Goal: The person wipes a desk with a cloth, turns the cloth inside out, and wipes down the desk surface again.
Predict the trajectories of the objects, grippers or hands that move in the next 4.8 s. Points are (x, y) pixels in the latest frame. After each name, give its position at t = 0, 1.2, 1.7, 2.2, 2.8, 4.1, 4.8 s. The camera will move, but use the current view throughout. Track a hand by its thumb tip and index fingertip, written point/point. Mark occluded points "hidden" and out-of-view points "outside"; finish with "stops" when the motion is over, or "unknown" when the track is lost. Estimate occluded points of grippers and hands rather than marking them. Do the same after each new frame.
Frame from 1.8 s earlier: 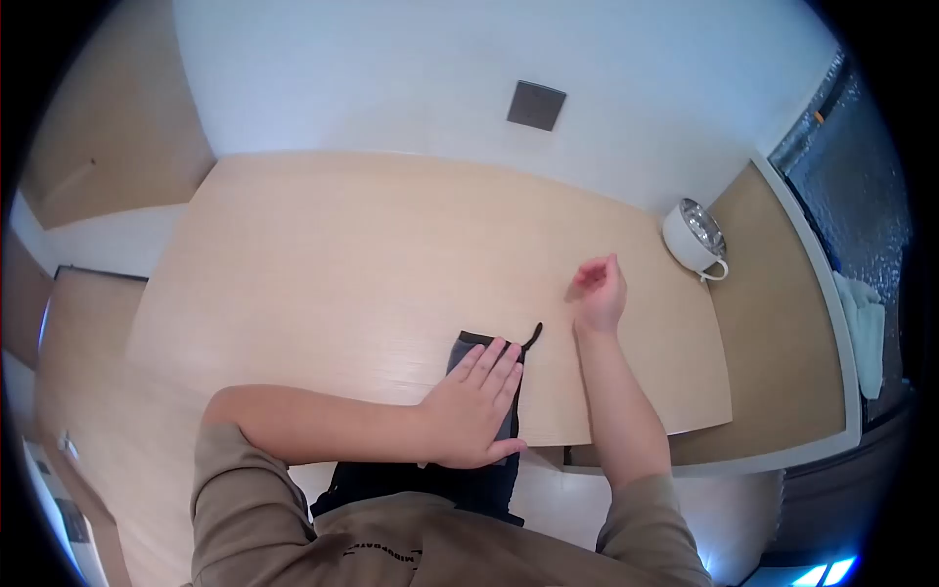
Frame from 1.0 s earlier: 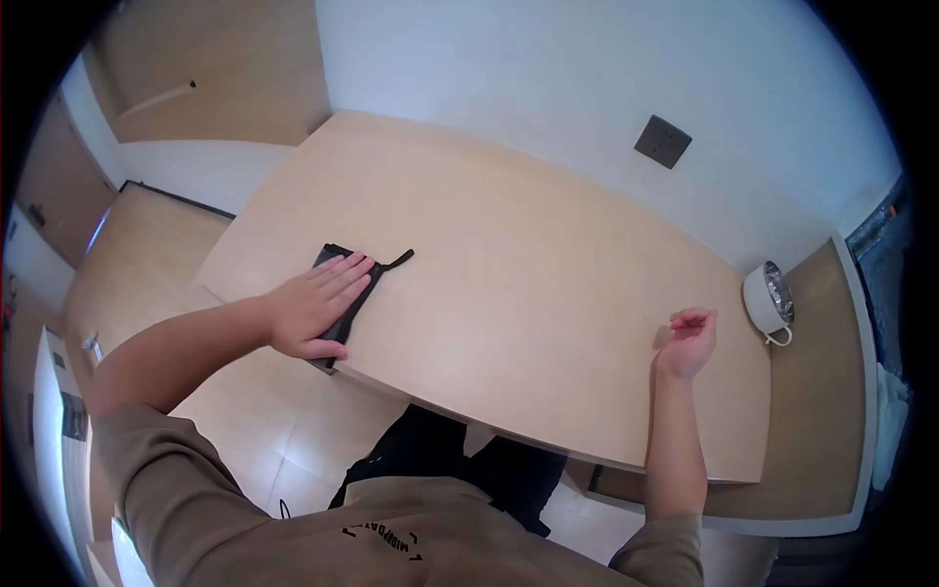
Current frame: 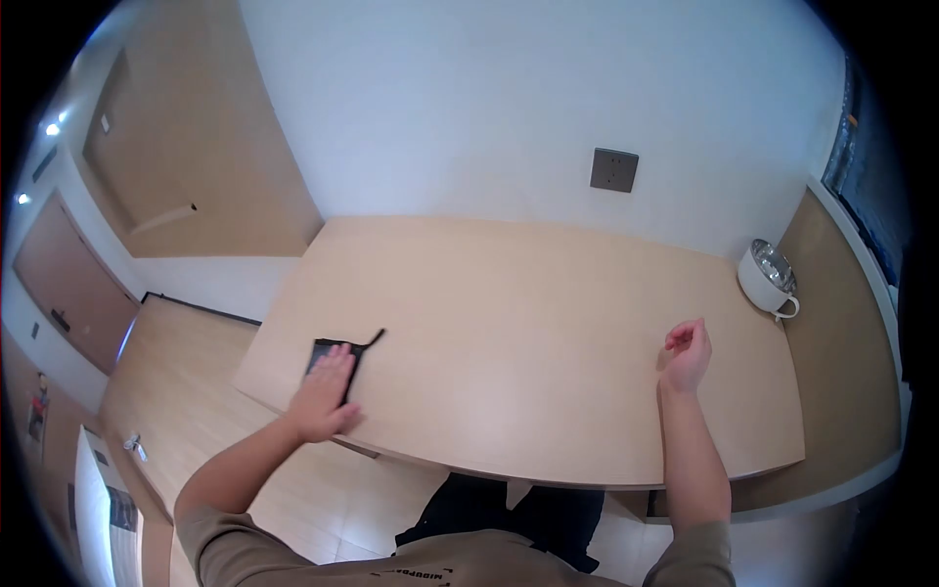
dark gray cloth with loop: (332, 373) (258, 354) (283, 372) (251, 351) (294, 364) (284, 327) (263, 331)
left hand: (357, 411)/(347, 357) (280, 397)/(271, 342) (306, 418)/(299, 359) (273, 375)/(259, 334) (318, 420)/(309, 353) (308, 360)/(295, 310) (296, 346)/(272, 310)
right hand: (702, 320)/(680, 335) (695, 315)/(674, 332) (685, 321)/(670, 340) (688, 318)/(669, 338) (682, 321)/(660, 343) stops

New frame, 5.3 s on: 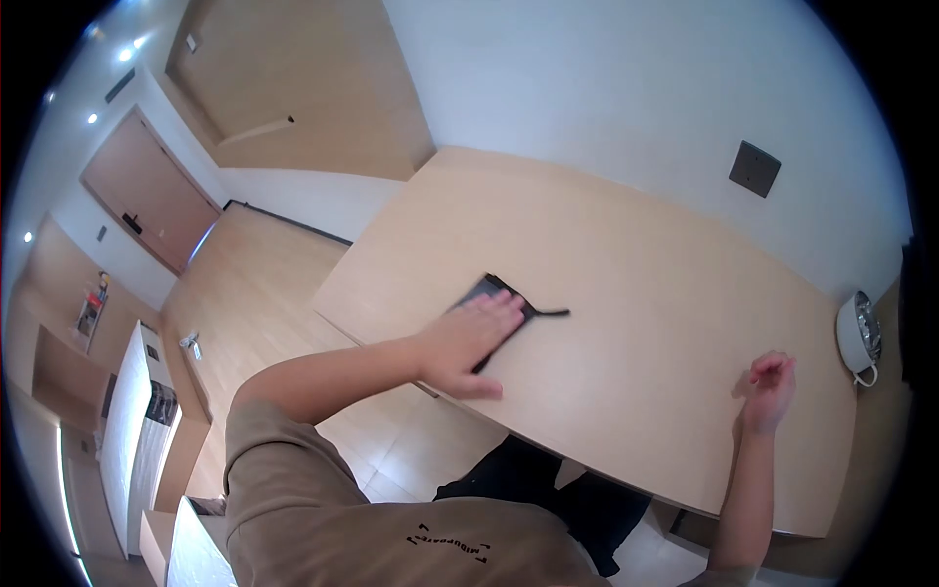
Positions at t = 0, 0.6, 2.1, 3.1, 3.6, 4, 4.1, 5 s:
dark gray cloth with loop: (487, 318) (395, 264) (756, 420) (826, 457) (827, 456) (837, 458) (831, 453) (845, 438)
left hand: (496, 392)/(515, 312) (442, 283)/(410, 239) (570, 299)/(560, 266) (554, 284)/(561, 257) (550, 272)/(560, 253) (558, 279)/(564, 252) (560, 283)/(566, 252) (564, 287)/(566, 252)
right hand: (792, 357)/(766, 373) (786, 356)/(759, 370) (725, 401)/(756, 366) (818, 435)/(824, 419) (824, 448)/(831, 435) (839, 440)/(843, 434) (833, 437)/(838, 429) (841, 424)/(846, 411)

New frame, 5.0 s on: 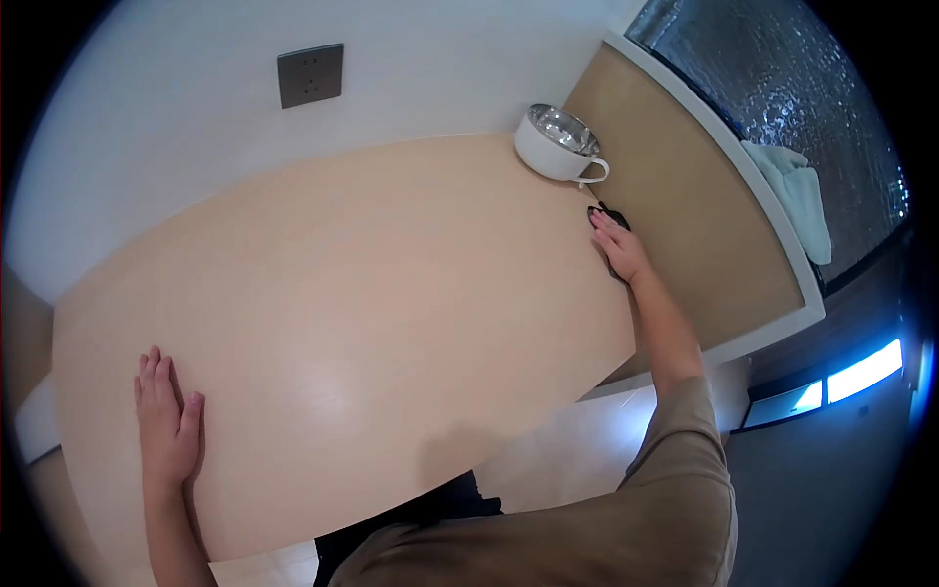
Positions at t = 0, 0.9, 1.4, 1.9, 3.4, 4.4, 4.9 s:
dark gray cloth with loop: (612, 239) (605, 227) (452, 289) (520, 259) (293, 368) (137, 410) (94, 445)
left hand: (186, 398)/(162, 360) (190, 410)/(174, 372) (192, 406)/(178, 375) (180, 399)/(177, 392) (176, 400)/(176, 401) (165, 408)/(125, 367) (122, 440)/(93, 411)
right hand: (595, 234)/(592, 217) (598, 227)/(588, 202) (423, 326)/(419, 274) (502, 258)/(490, 229) (233, 396)/(247, 326) (396, 228)/(373, 250) (384, 236)/(365, 262)

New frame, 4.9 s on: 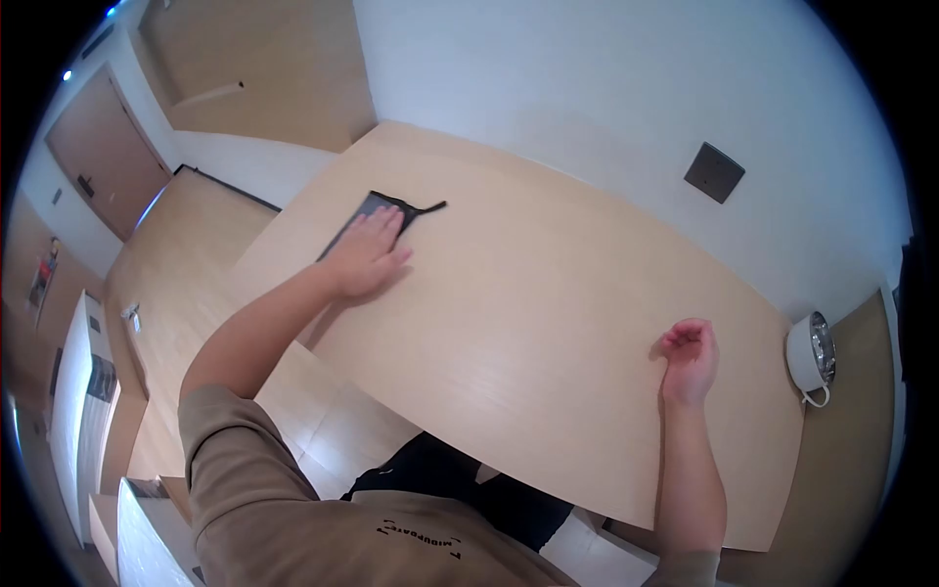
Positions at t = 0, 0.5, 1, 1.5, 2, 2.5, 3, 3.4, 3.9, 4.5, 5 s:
dark gray cloth with loop: (371, 229) (311, 203) (336, 241) (319, 216) (305, 208) (383, 259) (309, 202) (379, 211) (304, 196) (461, 254) (304, 200)
left hand: (406, 253)/(394, 214) (328, 215)/(329, 188) (346, 281)/(363, 237) (345, 235)/(343, 200) (331, 222)/(324, 192) (415, 305)/(412, 246) (340, 212)/(325, 185) (424, 237)/(404, 195) (338, 198)/(313, 175) (484, 312)/(486, 241) (357, 205)/(320, 178)
right hand: (704, 326)/(683, 330) (710, 327)/(683, 335) (712, 331)/(684, 339) (707, 331)/(681, 337) (712, 338)/(684, 344) (707, 341)/(682, 347) (710, 341)/(684, 347) (705, 334)/(677, 342) (709, 336)/(681, 345) (717, 341)/(684, 347) (704, 333)/(673, 342)

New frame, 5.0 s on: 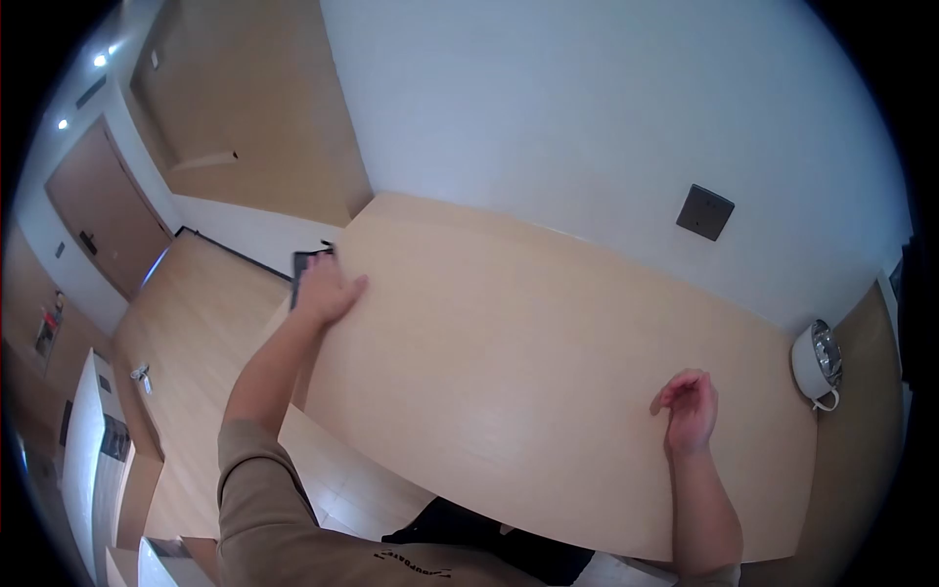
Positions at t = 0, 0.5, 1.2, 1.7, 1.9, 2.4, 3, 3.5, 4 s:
dark gray cloth with loop: (312, 277) (521, 337) (426, 278) (600, 335) (472, 299) (598, 350) (698, 368) (758, 404) (784, 413)
left hand: (365, 281)/(326, 254) (547, 411)/(554, 334) (479, 299)/(442, 254) (629, 378)/(623, 323) (520, 317)/(493, 274) (630, 323)/(611, 308) (601, 316)/(592, 293) (614, 360)/(599, 305) (609, 394)/(613, 316)
right hand: (707, 373)/(678, 387) (708, 381)/(681, 390) (682, 374)/(665, 387) (709, 379)/(689, 389) (699, 379)/(678, 393) (675, 353)/(658, 358) (670, 372)/(696, 345) (731, 418)/(758, 387) (768, 424)/(784, 398)

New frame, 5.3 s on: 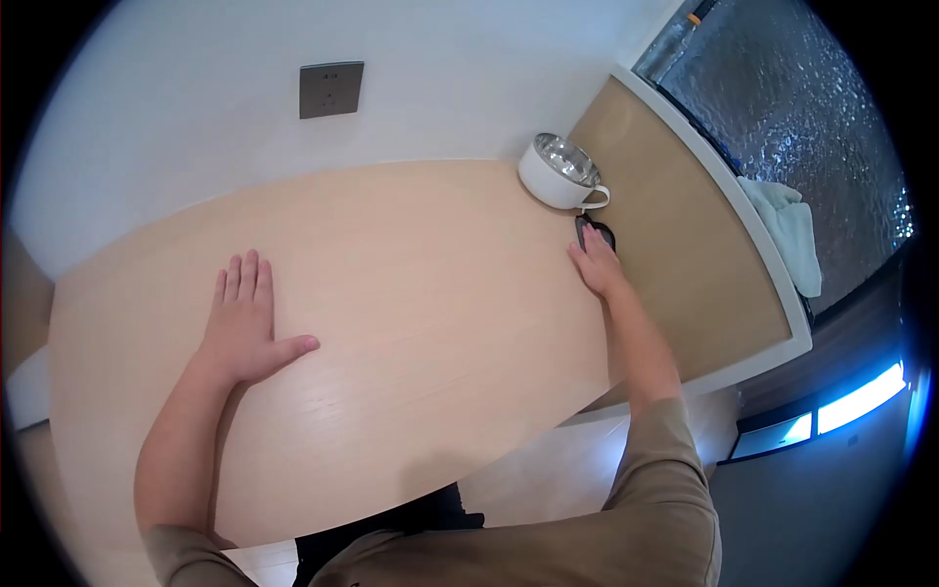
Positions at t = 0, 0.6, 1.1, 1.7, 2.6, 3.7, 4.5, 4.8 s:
dark gray cloth with loop: (596, 242) (377, 285) (540, 235) (418, 240) (238, 308) (140, 356) (94, 373) (125, 361)
left hand: (307, 341)/(258, 262) (305, 332)/(256, 265) (294, 319)/(258, 264) (292, 306)/(251, 262) (307, 343)/(261, 290) (186, 405)/(147, 337) (142, 388)/(101, 349) (174, 400)/(134, 340)
right hand: (571, 244)/(587, 226) (359, 345)/(355, 274) (518, 251)/(532, 220) (384, 270)/(404, 223) (365, 220)/(353, 218) (361, 230)/(349, 230) stops

